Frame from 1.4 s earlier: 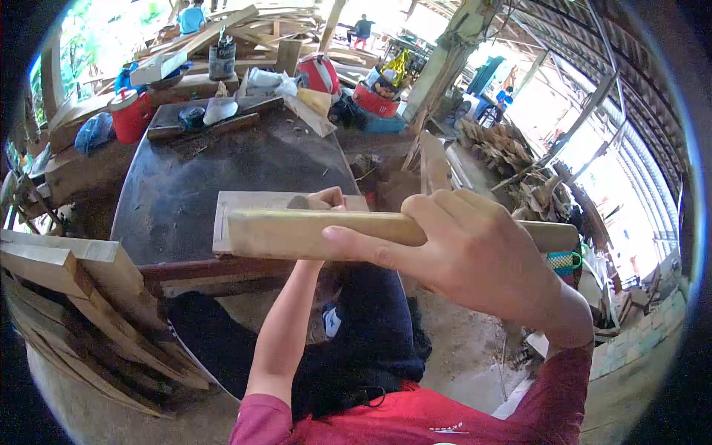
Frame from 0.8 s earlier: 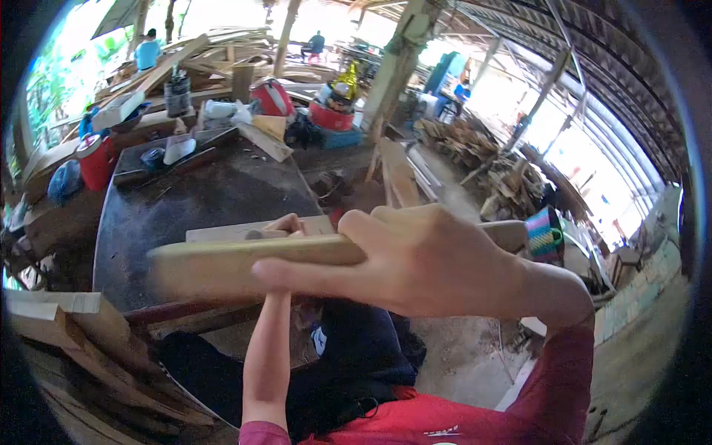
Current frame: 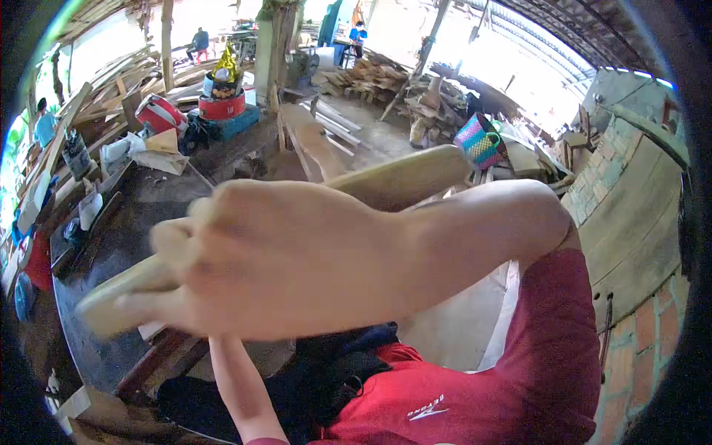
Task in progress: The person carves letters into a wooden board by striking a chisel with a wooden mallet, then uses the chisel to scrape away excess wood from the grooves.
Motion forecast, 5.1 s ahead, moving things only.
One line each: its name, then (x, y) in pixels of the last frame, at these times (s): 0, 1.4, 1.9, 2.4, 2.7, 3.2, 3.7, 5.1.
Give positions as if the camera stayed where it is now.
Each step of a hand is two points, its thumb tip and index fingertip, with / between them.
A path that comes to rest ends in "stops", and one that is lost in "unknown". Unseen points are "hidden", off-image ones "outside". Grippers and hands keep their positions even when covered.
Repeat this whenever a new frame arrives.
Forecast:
wooden mallet: (334, 196) (311, 231) (293, 243) (303, 251) (302, 251) (306, 251) (313, 246) (302, 255)
wide chisel with wooden handle: hidden (189, 258) (202, 272) (172, 263) (172, 307) (216, 317) (188, 304) (225, 308)
wooden board with carved letters: (200, 266) (200, 266) (200, 266) (200, 266) (200, 266) (199, 272) (224, 275) (186, 263)
left hand: (198, 245)/(198, 260) (201, 256)/(197, 260) (198, 277)/(196, 273) (142, 261)/(150, 266) (187, 291)/(191, 305) (215, 287)/(224, 302) (210, 290)/(210, 309) (249, 297)/(242, 301)
right hand: (212, 298)/(156, 290) (318, 242)/(318, 233) (302, 253)/(300, 245) (311, 261)/(308, 253) (310, 260)/(307, 252) (313, 259)/(309, 248) (316, 251)/(312, 246) (307, 266)/(304, 255)

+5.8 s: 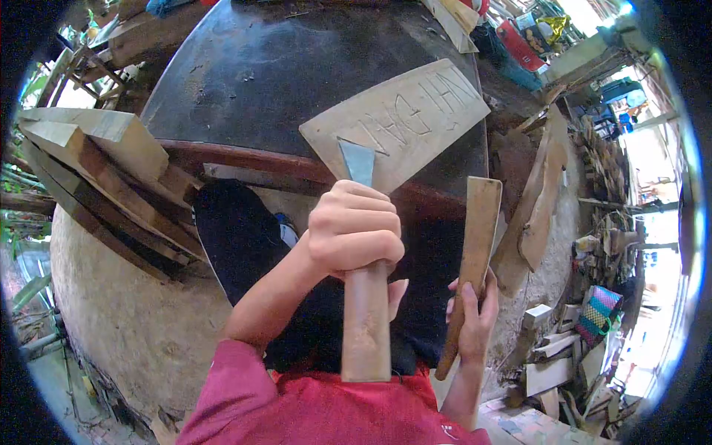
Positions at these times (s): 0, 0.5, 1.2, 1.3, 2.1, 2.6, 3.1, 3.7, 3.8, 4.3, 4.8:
wooden mallet: (474, 267) (460, 261) (449, 257) (448, 257) (444, 250) (443, 250) stops
wide chisel with wooden handle: (363, 234) (337, 231) (340, 234) (337, 234) (339, 234) (331, 231) (336, 233) stops
left hand: (373, 270)/(390, 250) (368, 315)/(360, 253) (362, 303)/(365, 253) (364, 327)/(361, 252) (355, 276)/(369, 250) (345, 339)/(357, 252) (355, 338)/(360, 253) (362, 336)/(363, 252) stops
right hand: (469, 282)/(476, 264) (455, 280)/(466, 257) (444, 277)/(457, 255) (442, 277)/(456, 254) (438, 276)/(456, 253) (437, 277)/(456, 253) (434, 277)/(454, 249) stops

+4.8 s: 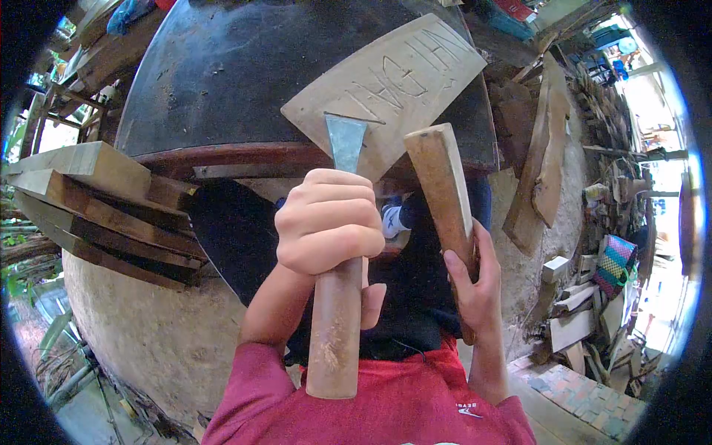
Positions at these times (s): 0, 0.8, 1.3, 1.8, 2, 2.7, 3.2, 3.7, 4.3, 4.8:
wooden mallet: (452, 219) (388, 372) (382, 356) (367, 391) (360, 416) outside (378, 376) outside (375, 427) (372, 346)
wide chisel with wooden handle: (340, 228) (338, 234) (342, 232) (342, 239) (341, 235) (338, 227) (337, 208) (345, 222) (362, 220) (348, 199)
left hand: (377, 338)/(370, 240) (386, 252)/(360, 239) (382, 245)/(360, 240) (387, 240)/(365, 228) (384, 233)/(362, 227) (380, 214)/(357, 212) (373, 200)/(354, 200) (392, 215)/(362, 208) (415, 243)/(371, 201) (397, 206)/(366, 186)
right hand: (448, 251)/(469, 217) (404, 379)/(424, 360) (398, 378)/(412, 371) (388, 398)/(404, 402) (385, 411)/(404, 417) (383, 433)/outside (402, 386)/(380, 403) (413, 398)/outside (408, 385)/(383, 443) (402, 356)/(382, 380)

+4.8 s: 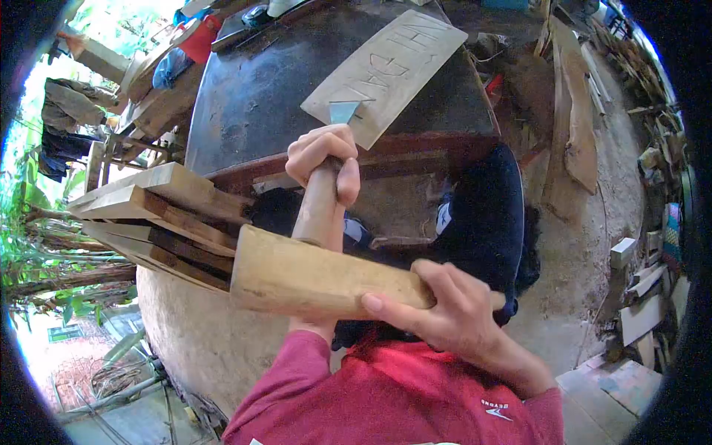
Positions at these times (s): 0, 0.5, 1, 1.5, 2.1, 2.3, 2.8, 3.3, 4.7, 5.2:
wooden mallet: (362, 284) (385, 321) (389, 332) (395, 324) (396, 335) (396, 335) (384, 344) (385, 336) (379, 325) (385, 310)
wide chisel with wooden handle: (328, 165) (344, 174) (320, 169) (348, 172) (358, 172) (359, 171) (360, 174) (364, 175) stops
left hand: (362, 162)/(345, 155) (376, 166)/(361, 167) (325, 183)/(330, 175) (380, 180)/(365, 171) (389, 180)/(375, 169) (391, 179)/(376, 170) (391, 173)/(378, 167) (398, 172)/(381, 168) (397, 180)/(383, 176) (396, 174)/(382, 172)
right hand: (404, 307)/(358, 307) (413, 333)/(406, 324) (414, 338)/(432, 288) (418, 334)/(436, 286) (418, 344)/(440, 287) (420, 345)/(441, 289) (413, 350)/(434, 293) (414, 348)/(438, 297) (411, 346)/(416, 315) (412, 336)/(415, 317)

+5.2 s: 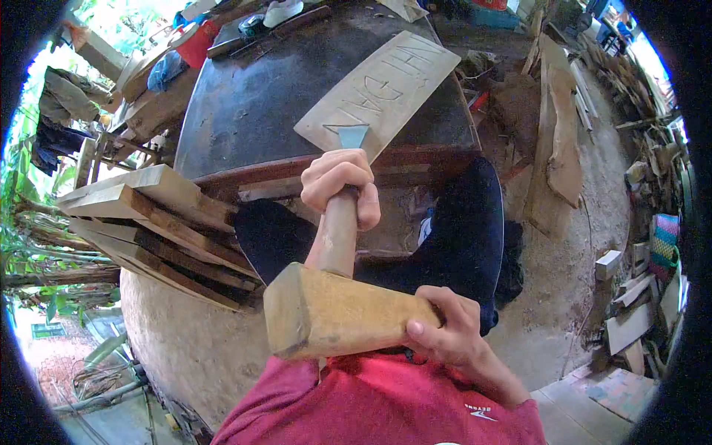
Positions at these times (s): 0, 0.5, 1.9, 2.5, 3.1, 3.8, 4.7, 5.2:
wooden mallet: (362, 317) (357, 323) (368, 294) (350, 370) (358, 369) (361, 364) (382, 296) (506, 216)
wide chisel with wooden handle: (345, 189) (343, 188) (345, 178) (350, 175) (347, 163) (346, 158) (347, 162) (352, 175)
left hand: (374, 186)/(362, 183) (373, 186)/(362, 183) (384, 177)/(363, 179) (376, 168)/(361, 174) (370, 156)/(359, 161) (369, 147)/(356, 155) (373, 157)/(360, 159) (383, 184)/(369, 178)
right hand: (389, 343)/(391, 324) (388, 345)/(388, 325) (395, 325)/(386, 294) (387, 336)/(378, 326) (399, 324)/(396, 295) (393, 324)/(390, 289) (396, 318)/(416, 259) (473, 253)/(491, 232)

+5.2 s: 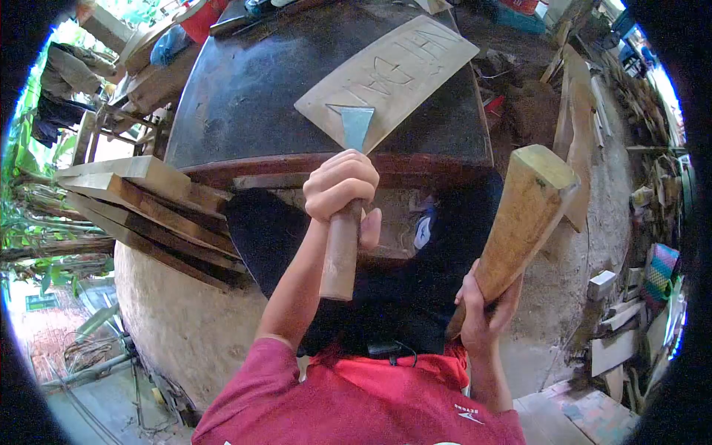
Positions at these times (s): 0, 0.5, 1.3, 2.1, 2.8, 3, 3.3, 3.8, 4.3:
wooden mallet: (510, 245) (483, 176) (435, 78) stops
wide chisel with wooden handle: (348, 189) (360, 194) (352, 194) (388, 196) (476, 202) (469, 203) (461, 200) (455, 235) (446, 237)
wooden board with carved letters: (388, 80) (388, 80) (388, 80) (386, 90) (417, 119) (418, 122) (421, 121) (422, 114) (414, 108)
left hand: (382, 203)/(368, 195) (389, 218)/(377, 209) (373, 205)/(351, 175) (318, 122)/(298, 95) (392, 181)/(350, 136) (383, 177)/(347, 138) (373, 167)/(346, 131) stops
right hand: (469, 279)/(491, 259) (468, 207)/(501, 182) (378, 231)/(381, 229) (397, 265)/(413, 217) (508, 243)/(502, 206) (499, 242)/(496, 206) (490, 239)/(486, 202) (461, 278)/(469, 233) (448, 273)/(459, 238)

